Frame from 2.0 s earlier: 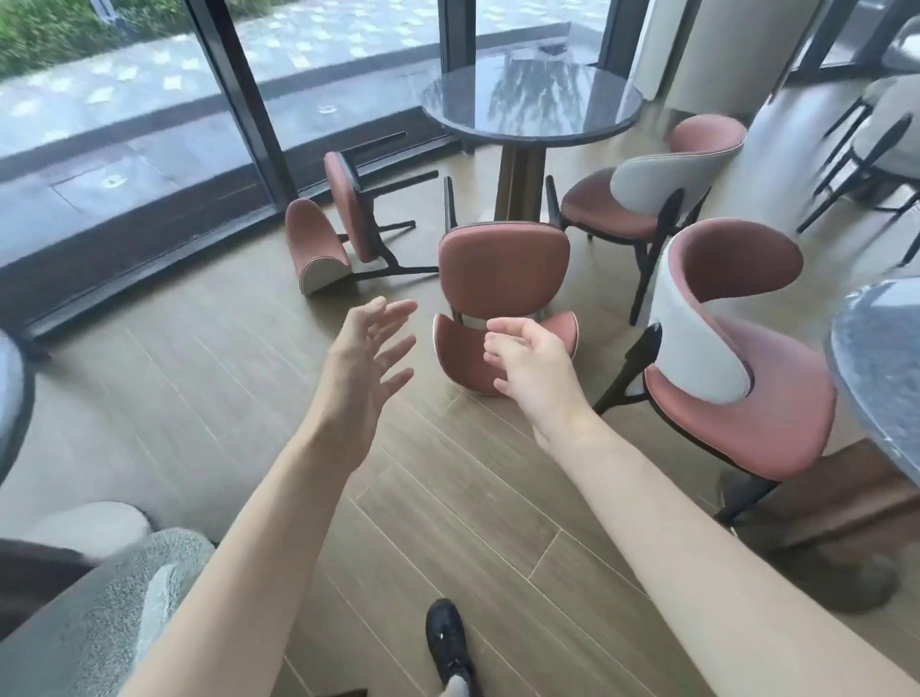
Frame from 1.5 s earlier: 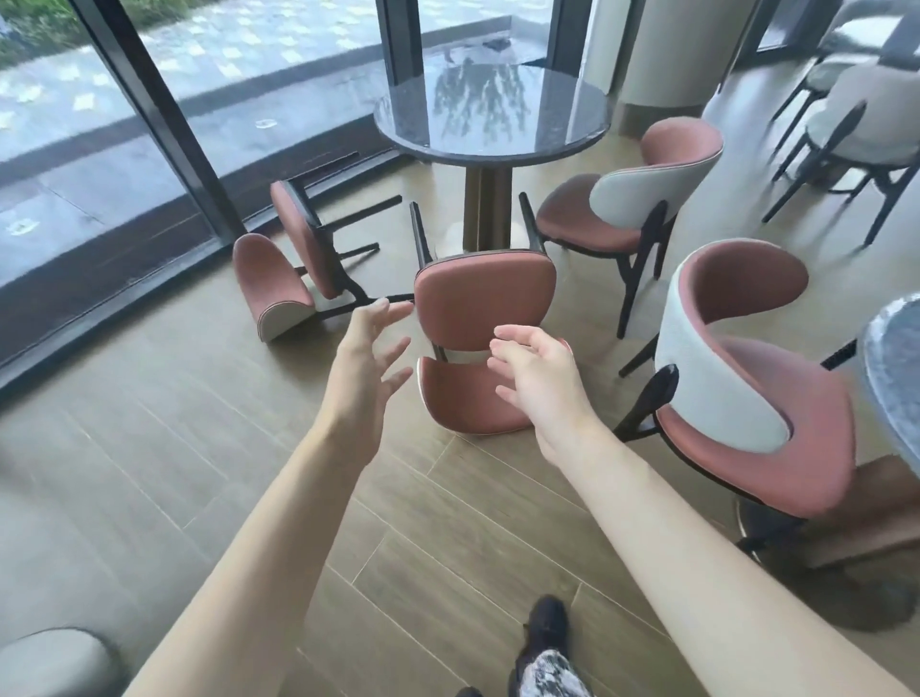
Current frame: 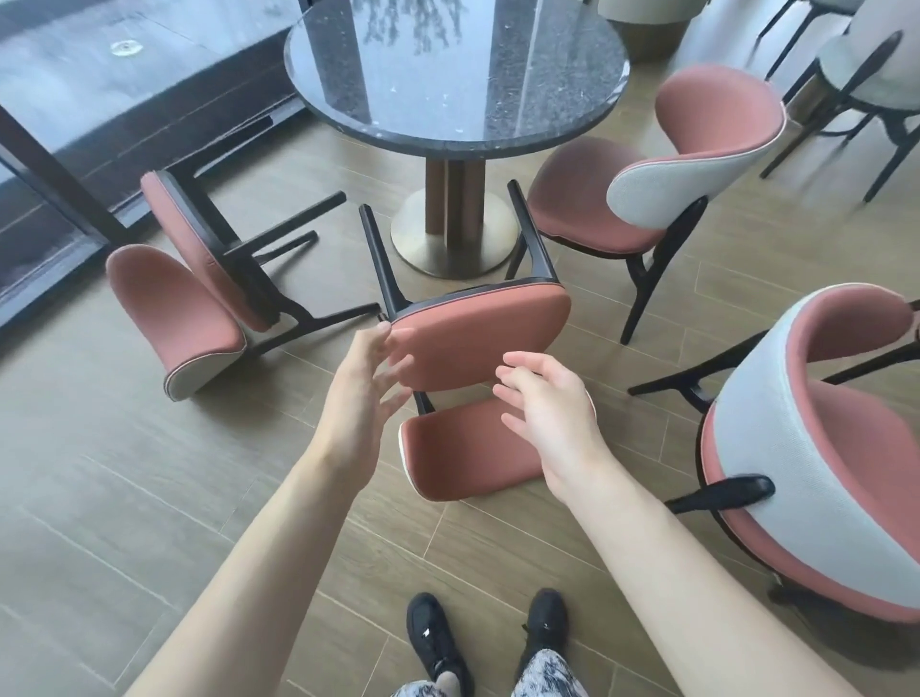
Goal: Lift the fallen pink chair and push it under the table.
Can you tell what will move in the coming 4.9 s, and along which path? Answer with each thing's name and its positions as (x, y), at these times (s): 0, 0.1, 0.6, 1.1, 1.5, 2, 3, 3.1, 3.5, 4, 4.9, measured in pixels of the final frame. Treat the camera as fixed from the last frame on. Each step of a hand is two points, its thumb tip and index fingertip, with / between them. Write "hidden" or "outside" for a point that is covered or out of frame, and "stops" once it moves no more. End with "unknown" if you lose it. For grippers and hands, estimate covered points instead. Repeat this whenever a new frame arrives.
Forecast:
pink chair with black legs: (471, 356) (471, 356) (471, 356) (471, 356) (471, 356) (471, 356) (478, 417) (475, 415) (480, 418) (477, 396) (465, 340)
left hand: (393, 326)/(428, 338) (402, 324)/(438, 336) (456, 372)/(480, 369) (461, 440)/(477, 436) (466, 489)/(480, 485) (473, 499)/(469, 511) (465, 481)/(459, 482) (465, 480)/(460, 481) (459, 478)/(456, 485) (450, 488)/(448, 503) (423, 421)/(415, 445)
right hand: (512, 374)/(502, 353) (517, 372)/(507, 351) (565, 368)/(550, 360) (534, 441)/(524, 436) (518, 500)/(508, 502) (516, 495)/(517, 497) (523, 460)/(531, 463) (524, 460)/(530, 463) (526, 461)/(534, 465) (535, 474)/(546, 483) (522, 465)/(500, 412)

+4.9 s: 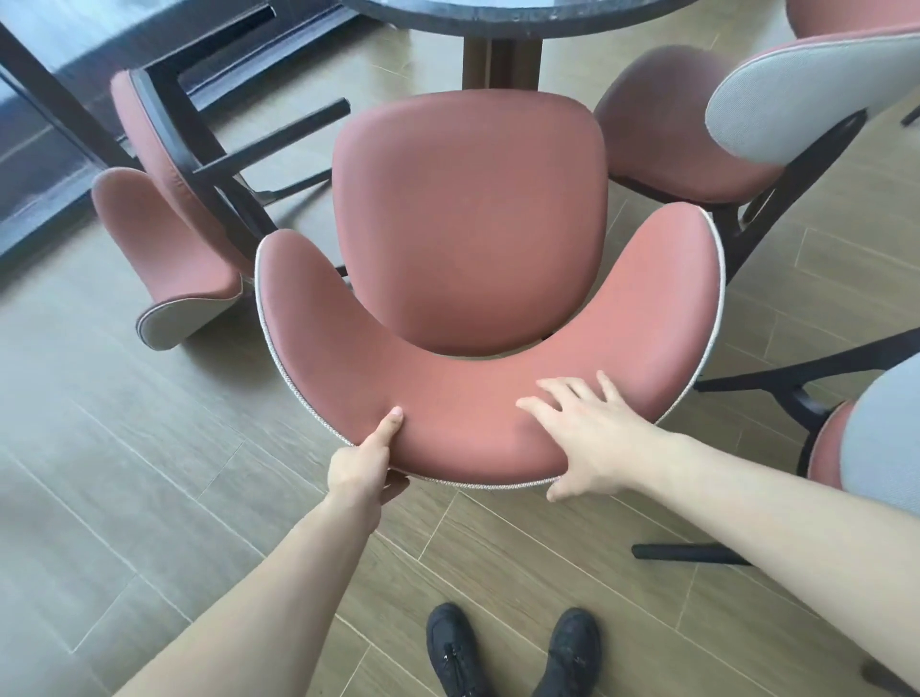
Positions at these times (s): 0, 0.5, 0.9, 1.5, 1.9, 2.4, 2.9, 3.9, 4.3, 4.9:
pink chair with black legs: (479, 295) (478, 274) (478, 224) (468, 178) (469, 170) (469, 169) (474, 176) (463, 235) (452, 248) (442, 245)
left hand: (402, 410)/(391, 443) (422, 358)/(451, 419) (472, 342)/(460, 269) (457, 224)/(448, 174) (445, 192)/(446, 145) (425, 187)/(447, 141) (412, 181)/(429, 160) (354, 242)/(389, 232) (317, 237)/(374, 227) (303, 241)/(360, 228)
right hand: (547, 497)/(521, 407) (565, 430)/(531, 354) (557, 316)/(535, 264) (541, 204)/(534, 169) (535, 169)/(529, 139) (570, 169)/(543, 134) (567, 163)/(551, 147) (526, 256)/(509, 234) unknown

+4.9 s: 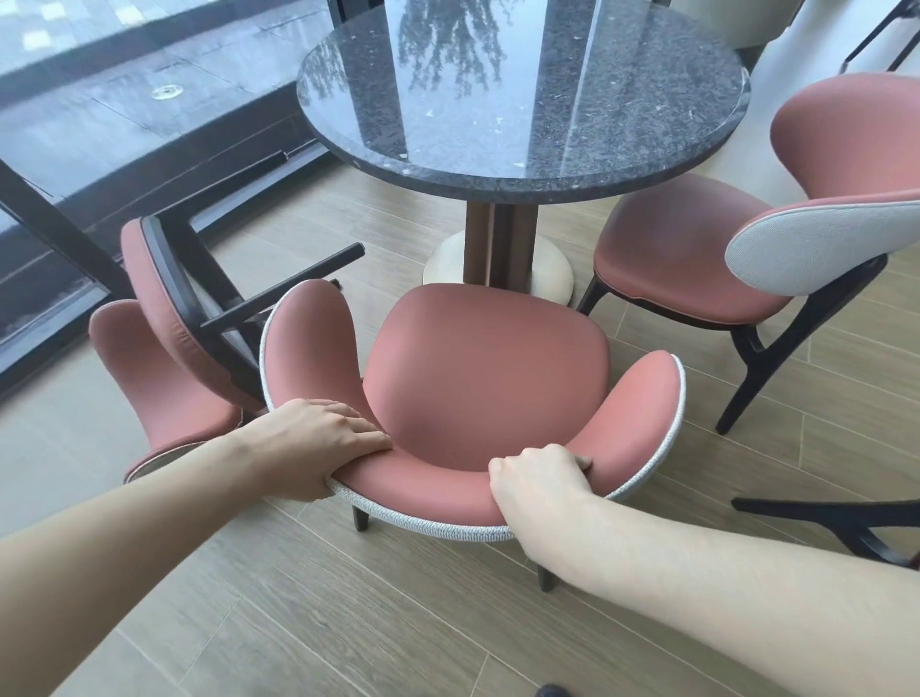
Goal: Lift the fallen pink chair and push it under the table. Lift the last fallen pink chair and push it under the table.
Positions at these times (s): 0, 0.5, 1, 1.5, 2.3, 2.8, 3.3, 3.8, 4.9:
pink chair with black legs: (474, 414) (478, 406) (483, 390) stops
left hand: (337, 475)/(399, 443) (329, 395)/(375, 363) (114, 317)/(193, 284) unknown
right hand: (541, 503)/(519, 480) (508, 513)/(513, 495) (391, 454)/(352, 424) outside outside outside outside outside outside

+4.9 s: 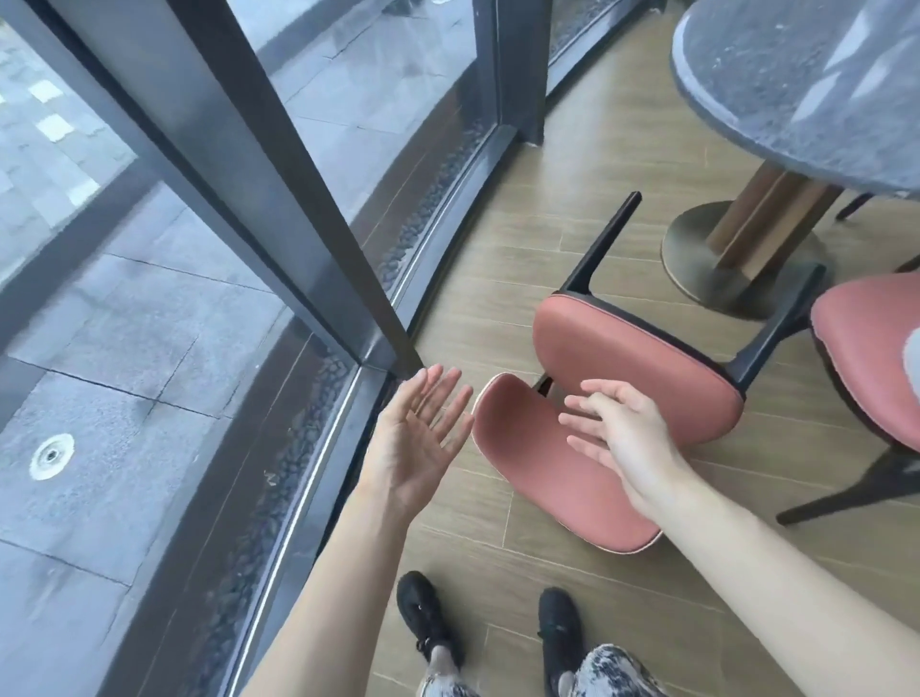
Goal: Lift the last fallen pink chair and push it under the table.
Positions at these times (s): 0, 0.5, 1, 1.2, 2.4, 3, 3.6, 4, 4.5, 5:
pink chair with black legs: (625, 395) (625, 395) (625, 395) (625, 395) (592, 435) (587, 453) (603, 422) (624, 377) (637, 349) (663, 304)
left hand: (432, 373)/(448, 367) (440, 364)/(459, 370) (478, 439)/(493, 457) (488, 462)/(498, 477) (520, 465)/(512, 463) (519, 485)/(511, 487) (508, 482)/(491, 493) (526, 433)/(507, 450) (552, 411)/(538, 414) (595, 376)/(628, 335)
right hand: (586, 398)/(580, 383) (566, 423)/(564, 408) (568, 488)/(572, 482) (551, 502)/(554, 498) (577, 506)/(583, 518) (592, 528)/(593, 544) (601, 542)/(605, 569) (597, 498)/(661, 478) (627, 476)/(627, 417) (649, 403)/(668, 363)

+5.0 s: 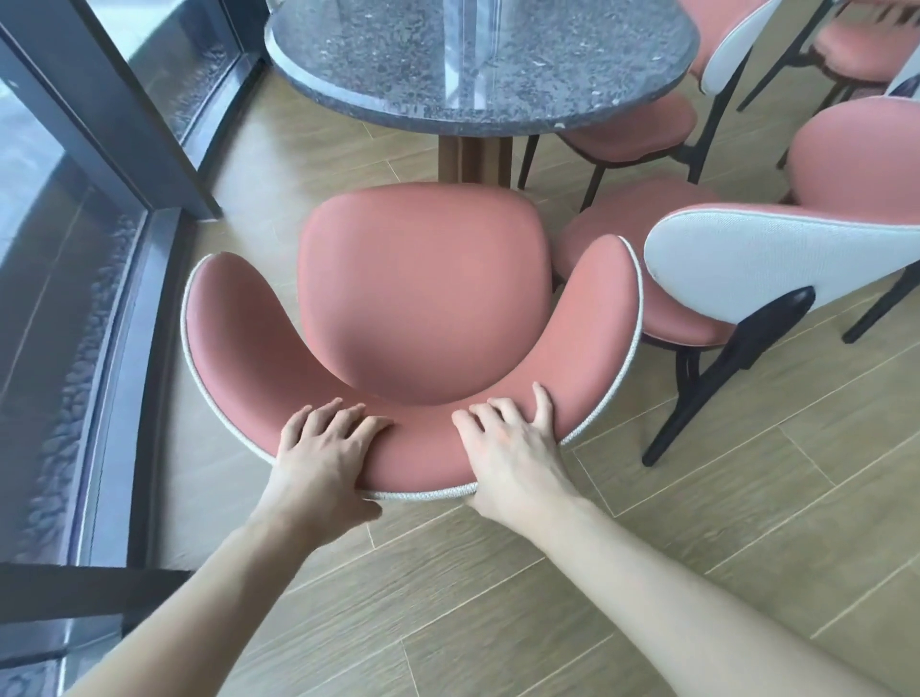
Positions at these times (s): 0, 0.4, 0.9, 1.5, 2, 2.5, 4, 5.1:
pink chair with black legs: (420, 338) (422, 295) (421, 269) (420, 260) (434, 267) (465, 298) (486, 342) (486, 342)
left hand: (379, 509)/(391, 414) (368, 399)/(387, 330) (377, 327)/(388, 279) (384, 306)/(388, 259) (409, 301)/(418, 274) (463, 343)/(458, 330) outside outside/(918, 160)
right hand: (475, 495)/(464, 424) (451, 390)/(456, 335) (446, 326)/(456, 279) (479, 296)/(459, 255) (523, 267)/(496, 244) (598, 292)/(567, 272) outside outside

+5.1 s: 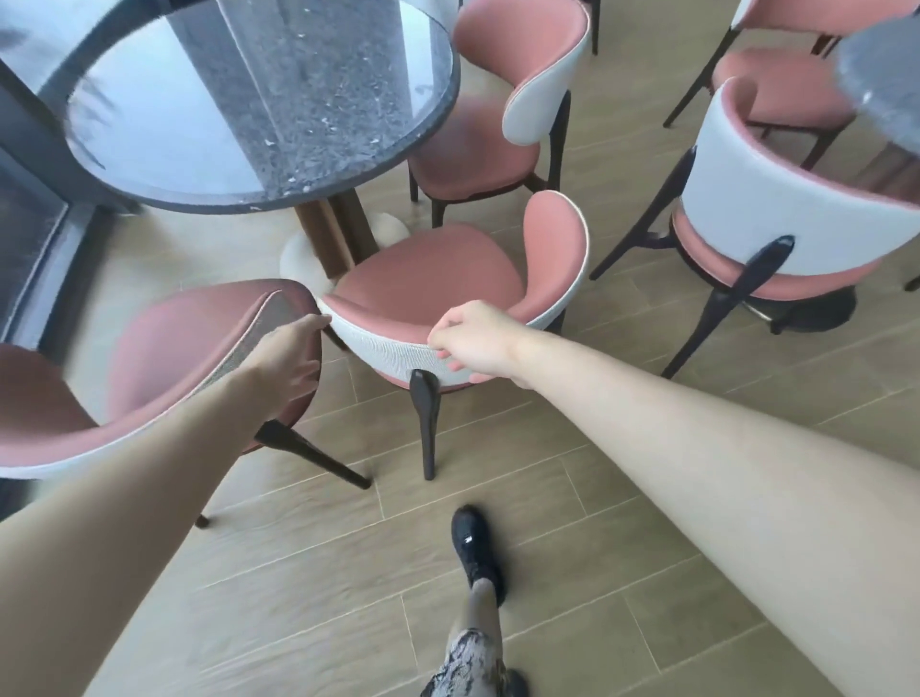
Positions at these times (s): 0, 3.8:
pink chair with black legs: (453, 302) (470, 291)
left hand: (332, 312)/(320, 319) (441, 345)/(437, 313)
right hand: (441, 336)/(439, 347) (517, 337)/(496, 313)

